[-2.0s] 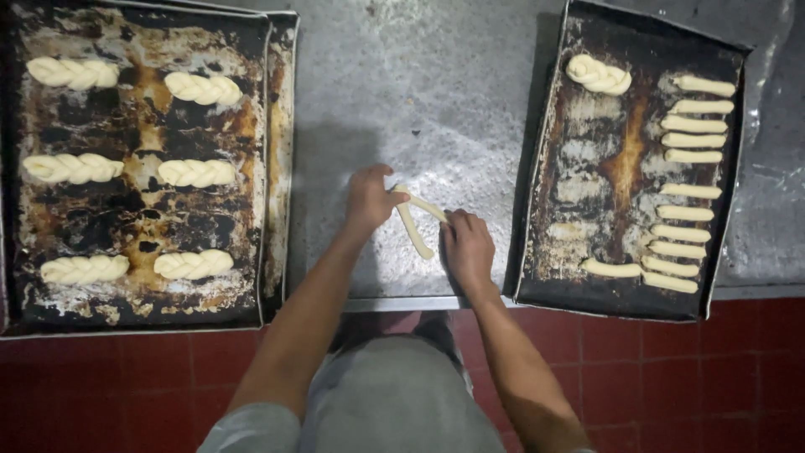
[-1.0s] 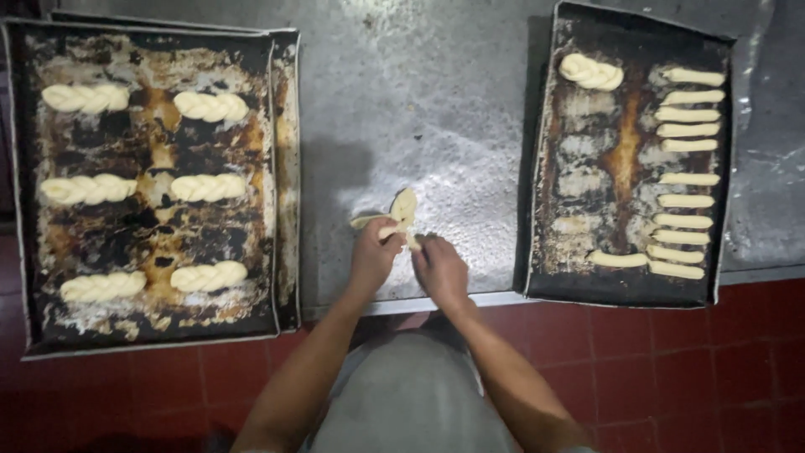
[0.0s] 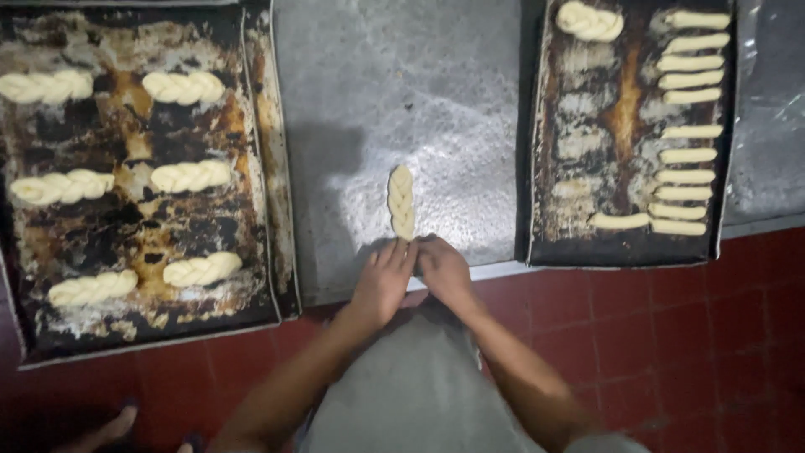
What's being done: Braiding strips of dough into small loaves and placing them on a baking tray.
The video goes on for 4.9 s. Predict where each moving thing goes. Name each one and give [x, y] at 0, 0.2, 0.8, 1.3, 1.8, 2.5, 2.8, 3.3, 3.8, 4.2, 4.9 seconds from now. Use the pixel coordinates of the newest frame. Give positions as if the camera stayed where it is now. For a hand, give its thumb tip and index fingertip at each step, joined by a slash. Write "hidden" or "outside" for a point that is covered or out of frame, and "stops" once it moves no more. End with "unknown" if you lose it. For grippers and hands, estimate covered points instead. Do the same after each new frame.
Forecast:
dough strips braided into a loaf: [401, 204] [405, 204] [399, 217] [528, 159] [583, 124] [583, 125] [595, 122] [585, 130] stops
dough strips braided into a loaf: [664, 220] [664, 220] [664, 220] [664, 220] [664, 220] [664, 220] [664, 220] [687, 223] [708, 212] [642, 206] [398, 210]
braided dough loaf: [590, 21] [590, 21] [590, 21] [590, 21] [601, 30] [589, 48] stops
left hand: [410, 272]/[416, 246] [404, 285]/[403, 277] [363, 210]/[361, 191] [520, 155]/[512, 147] [583, 36]/[585, 12] [568, 117]/[563, 108] [595, 120]/[592, 107] [648, 235]/[651, 209] [684, 228]/[676, 211] [594, 204]/[576, 196] [402, 222]/[393, 208]
right hand: [418, 251]/[414, 242] [404, 244]/[418, 229] [438, 230]/[458, 198] [547, 165]/[560, 145] [623, 76]/[644, 45] [616, 131]/[615, 93] [619, 139]/[631, 90] [697, 234]/[707, 243] [721, 224]/[728, 214] [661, 212]/[659, 190] [400, 252]/[404, 233]

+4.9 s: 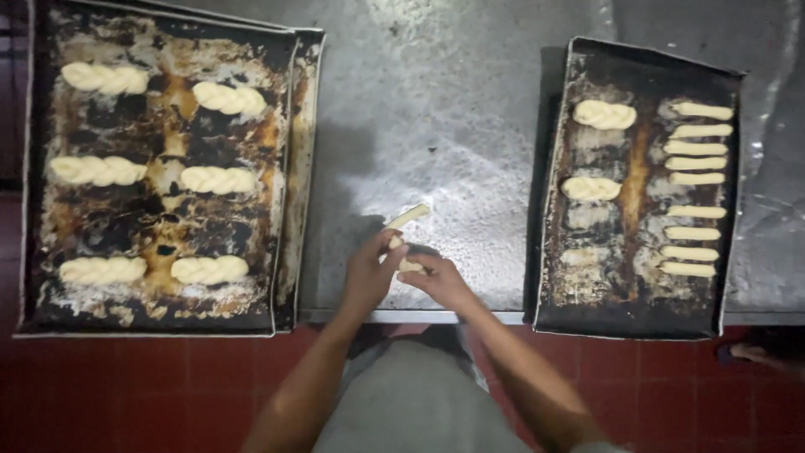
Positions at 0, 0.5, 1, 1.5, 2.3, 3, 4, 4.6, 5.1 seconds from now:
dough strips braided into a loaf: [402, 235] [441, 225] [439, 233] [439, 232] [421, 226] [421, 233] [416, 245] [582, 283] [592, 282]
left hand: [404, 247]/[398, 232] [440, 217]/[430, 193] [432, 206]/[426, 202] [404, 227]/[386, 207] [412, 248]/[409, 243] [405, 261]/[405, 250] [379, 235]/[381, 213] [564, 278]/[567, 264] [672, 261]/[652, 248]
right hand: [398, 275]/[404, 257] [481, 270]/[487, 253] [452, 276]/[457, 273] [475, 267]/[483, 263] [446, 256]/[451, 243] [410, 285]/[416, 265] [452, 258]/[470, 228] [593, 294]/[609, 275] [705, 276]/[710, 281]

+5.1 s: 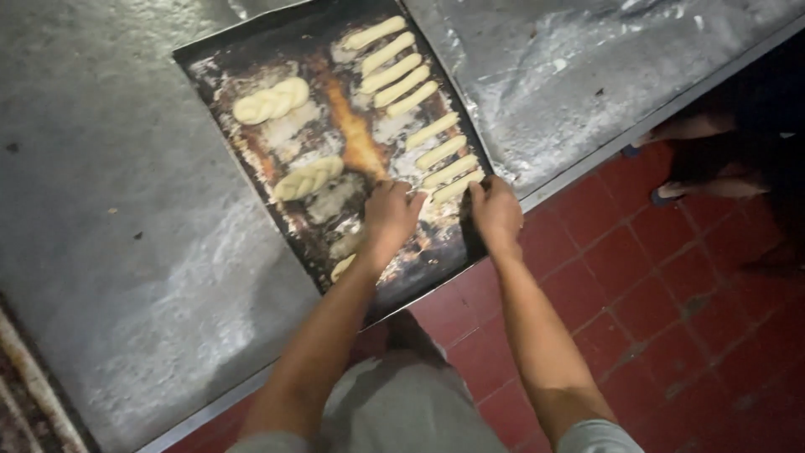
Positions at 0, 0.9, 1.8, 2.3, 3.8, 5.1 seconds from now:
dough strips braided into a loaf: [450, 172] [339, 205] [176, 317] [180, 323] [164, 332] [187, 325]
left hand: [425, 195]/[410, 190] [326, 219]/[318, 204] [143, 309]/[142, 304] [202, 342]/[197, 323] [166, 348]/[165, 346] [156, 318]/[163, 304]
right hand: [472, 185]/[485, 184] [359, 199]/[356, 177] [204, 334]/[213, 318] [202, 332]/[206, 314] [191, 354]/[191, 337] [195, 364]/[206, 342]

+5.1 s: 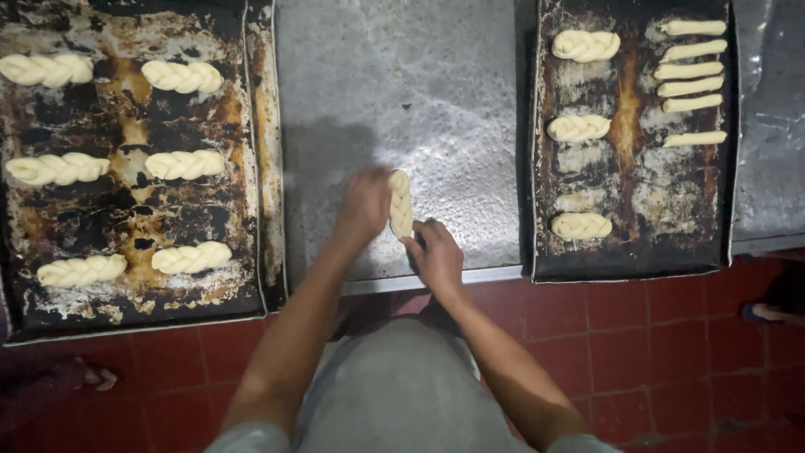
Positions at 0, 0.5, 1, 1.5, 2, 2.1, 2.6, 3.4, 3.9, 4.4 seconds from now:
dough strips braided into a loaf: [400, 205] [405, 217] [592, 232] [662, 223] stops
dough strips braided into a loaf: [693, 106] [693, 106] [693, 106] [695, 117] [714, 103] [690, 82] [538, 152] [419, 193] [416, 195] [425, 192]
left hand: [393, 185]/[394, 177] [377, 212]/[373, 196] [587, 230]/[584, 216] [667, 135]/[649, 123] [725, 69]/[704, 63] [693, 100]/[679, 88] [521, 164]/[509, 154] [399, 173]/[395, 168] [438, 235]/[431, 220] [415, 173]/[404, 153]
right hand: [402, 240]/[412, 227] [422, 234]/[436, 197] [617, 242]/[630, 224] [719, 159]/[727, 150] [774, 84]/[757, 99] [727, 86]/[731, 80] [572, 145]/[567, 131] [442, 225]/[448, 211] [463, 214]/[467, 201] [456, 188]/[458, 175]

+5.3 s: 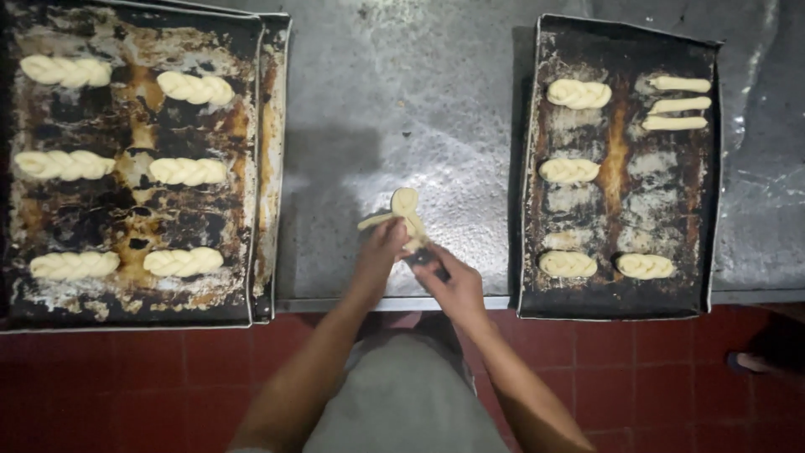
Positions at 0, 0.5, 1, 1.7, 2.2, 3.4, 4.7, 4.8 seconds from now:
dough strips braided into a loaf: [402, 219] [402, 221] [400, 221] [404, 225] [404, 233] [652, 177] stops
dough strips braided into a loaf: [679, 104] [679, 104] [679, 104] [679, 104] [679, 104] [678, 105] [507, 151] [436, 189]
left hand: [405, 225]/[401, 220] [404, 248]/[399, 242] [387, 244]/[384, 235] [404, 266]/[401, 262] [373, 222]/[370, 203] [648, 114]/[629, 108] [496, 165]/[481, 155] [393, 199]/[384, 183]
right hand: [413, 272]/[426, 246] [420, 245]/[423, 236] [425, 250]/[429, 245] [406, 260]/[417, 250] [448, 245]/[449, 229] [694, 128]/[699, 129] [578, 139]/[575, 123] [507, 170]/[506, 157]

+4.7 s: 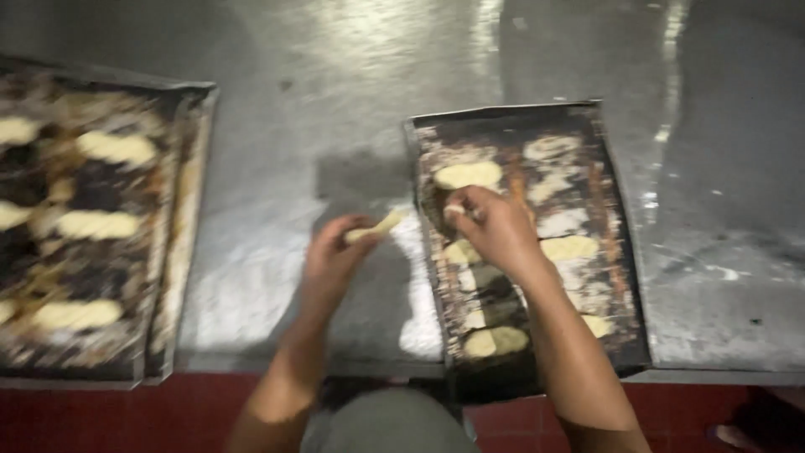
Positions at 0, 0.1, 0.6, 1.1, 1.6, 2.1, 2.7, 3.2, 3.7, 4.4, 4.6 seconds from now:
dough strips braided into a loaf: [381, 226] [292, 265] [226, 291] [231, 290] [264, 278] [281, 275] [276, 274] [258, 279] [268, 284] stops
small blackened baking tray: [522, 242] [518, 245] [507, 248] stops
left hand: [374, 238]/[366, 225] [270, 266]/[263, 249] [271, 303]/[255, 286] [272, 294]/[273, 289] [317, 299]/[319, 287] [308, 250]/[296, 239] [261, 287]/[261, 277] [300, 287]/[297, 273] [257, 288]/[257, 276] [285, 362]/[299, 342] [288, 286]/[288, 287]
right hand: [450, 220]/[449, 203] [377, 246]/[380, 232] [292, 277]/[282, 262] [290, 324]/[300, 305] [335, 317]/[334, 294] [326, 309]/[342, 302] [352, 304]/[359, 302] [299, 317]/[324, 289] [319, 303]/[325, 294] [311, 314]/[320, 301] [292, 320]/[311, 307]

